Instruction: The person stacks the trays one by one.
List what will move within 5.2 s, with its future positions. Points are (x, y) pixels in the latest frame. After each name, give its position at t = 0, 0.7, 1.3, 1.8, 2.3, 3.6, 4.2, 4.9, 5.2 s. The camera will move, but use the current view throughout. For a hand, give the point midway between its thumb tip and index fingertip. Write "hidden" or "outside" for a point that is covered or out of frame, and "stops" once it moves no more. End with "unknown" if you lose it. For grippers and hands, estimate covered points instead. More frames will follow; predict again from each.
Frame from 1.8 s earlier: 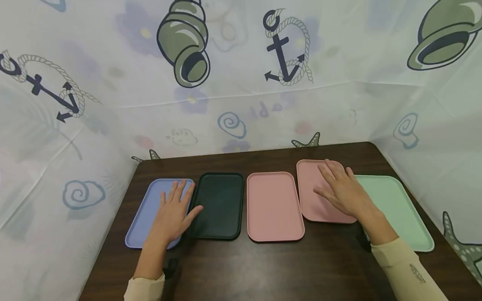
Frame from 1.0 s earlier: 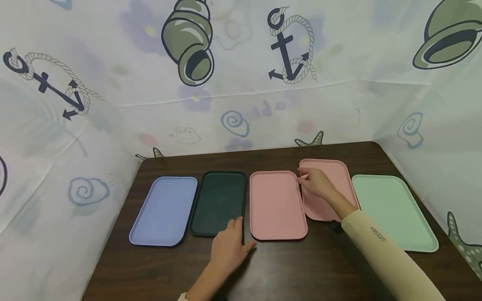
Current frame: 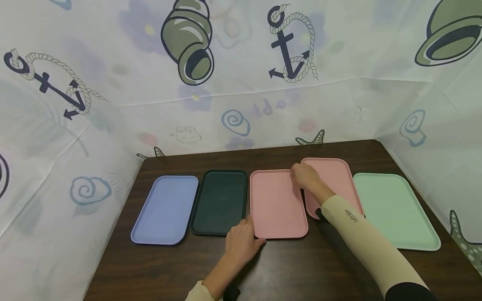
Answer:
pink tray: (278, 203) (276, 199) (275, 194) stops
left hand: (252, 231) (251, 226) (250, 220) (250, 219) (248, 218) (183, 225) (187, 220) (189, 222) (187, 226)
right hand: (286, 174) (285, 169) (283, 167) (283, 167) (284, 170) (235, 212) (236, 218) stops

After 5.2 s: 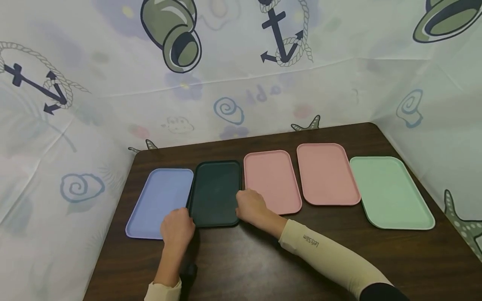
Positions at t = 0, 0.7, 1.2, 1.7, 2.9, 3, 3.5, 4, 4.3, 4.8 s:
dark green tray: (215, 193) (214, 197) (214, 203) (226, 198) (273, 182) stops
left hand: (183, 220) (181, 219) (181, 228) (195, 225) (245, 204) stops
right hand: (233, 209) (235, 213) (238, 216) (248, 207) (295, 193) stops

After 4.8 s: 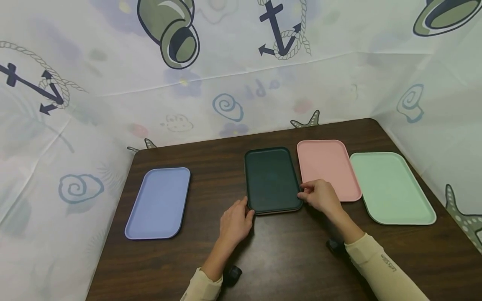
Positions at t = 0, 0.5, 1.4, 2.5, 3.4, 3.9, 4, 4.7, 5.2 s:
pink tray: (328, 170) (328, 170) (328, 170) (327, 169) (329, 168) (330, 167) (330, 166) (324, 159) (316, 155)
left hand: (244, 204) (245, 205) (293, 208) (302, 187) (300, 181) (299, 177) (298, 175) (290, 164) (282, 163)
right hand: (294, 191) (293, 190) (348, 187) (351, 190) (354, 189) (351, 190) (351, 190) (343, 189) (338, 185)

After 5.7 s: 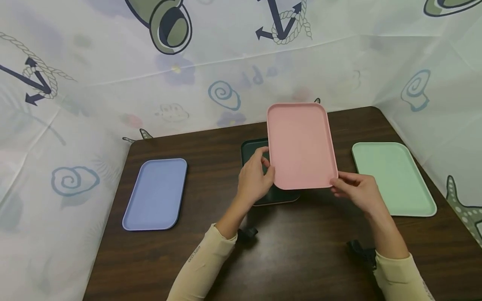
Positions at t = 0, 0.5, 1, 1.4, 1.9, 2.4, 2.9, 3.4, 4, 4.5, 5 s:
pink tray: (301, 145) (280, 156) (270, 163) (270, 165) (270, 164) (269, 165) (270, 166) (272, 166) stops
left hand: (265, 157) (245, 169) (236, 176) (237, 177) (238, 177) (238, 176) (238, 177) (239, 178) (239, 178) (289, 185) (351, 219)
right hand: (325, 176) (303, 182) (292, 187) (291, 187) (291, 187) (291, 187) (291, 187) (292, 188) (317, 195) (404, 193) (437, 206)

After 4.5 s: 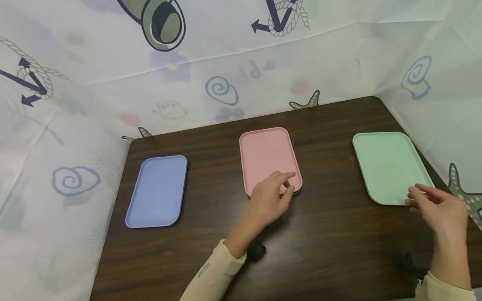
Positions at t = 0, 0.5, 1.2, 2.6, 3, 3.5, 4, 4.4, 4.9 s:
mint green tray: (392, 167) (392, 167) (394, 167) (384, 169) (380, 166) (368, 151) (339, 142) (313, 145) (286, 148)
left hand: (288, 180) (350, 212) (368, 194) (347, 190) (343, 186) (330, 177) (306, 173) (282, 177) (256, 179)
right hand: (404, 185) (437, 197) (431, 196) (416, 198) (410, 197) (396, 181) (369, 174) (345, 173) (315, 175)

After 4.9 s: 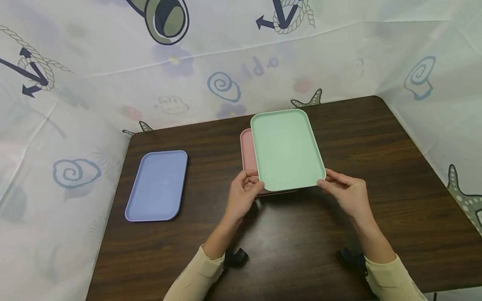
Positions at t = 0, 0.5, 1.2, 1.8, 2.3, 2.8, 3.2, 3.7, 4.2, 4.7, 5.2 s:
mint green tray: (287, 149) (271, 155) stops
left hand: (256, 179) (241, 183) (239, 183) (240, 182) (240, 182) (241, 182) (241, 185) (240, 191) (218, 203) (171, 212) (114, 221)
right hand: (316, 177) (297, 178) (293, 179) (293, 180) (293, 181) (293, 181) (294, 181) (294, 178) (260, 196) (215, 223) (197, 213)

